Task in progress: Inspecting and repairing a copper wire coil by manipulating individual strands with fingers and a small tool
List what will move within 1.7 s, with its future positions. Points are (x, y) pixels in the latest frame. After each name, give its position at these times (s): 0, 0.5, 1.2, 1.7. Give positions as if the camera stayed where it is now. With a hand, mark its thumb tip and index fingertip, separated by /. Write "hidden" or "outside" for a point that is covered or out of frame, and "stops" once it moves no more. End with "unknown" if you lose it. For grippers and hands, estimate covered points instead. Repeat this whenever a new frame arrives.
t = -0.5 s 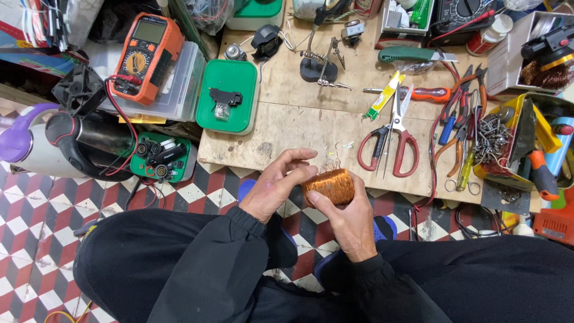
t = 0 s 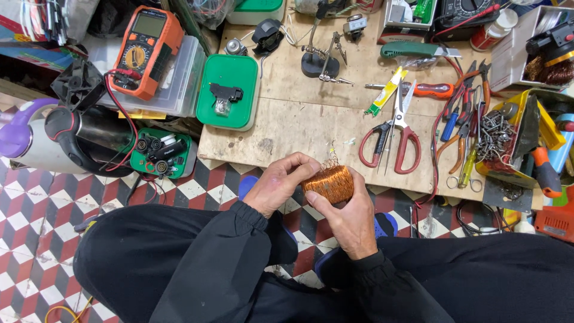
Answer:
copper wire coil: (328, 186) (336, 181) (320, 159) (294, 151)
left hand: (317, 166)/(320, 167) (305, 154)/(285, 138) (312, 159)/(306, 137) (287, 148)/(294, 149)
right hand: (303, 197)/(341, 167) (309, 192)/(350, 164) (304, 178)/(340, 153) (287, 165)/(319, 145)

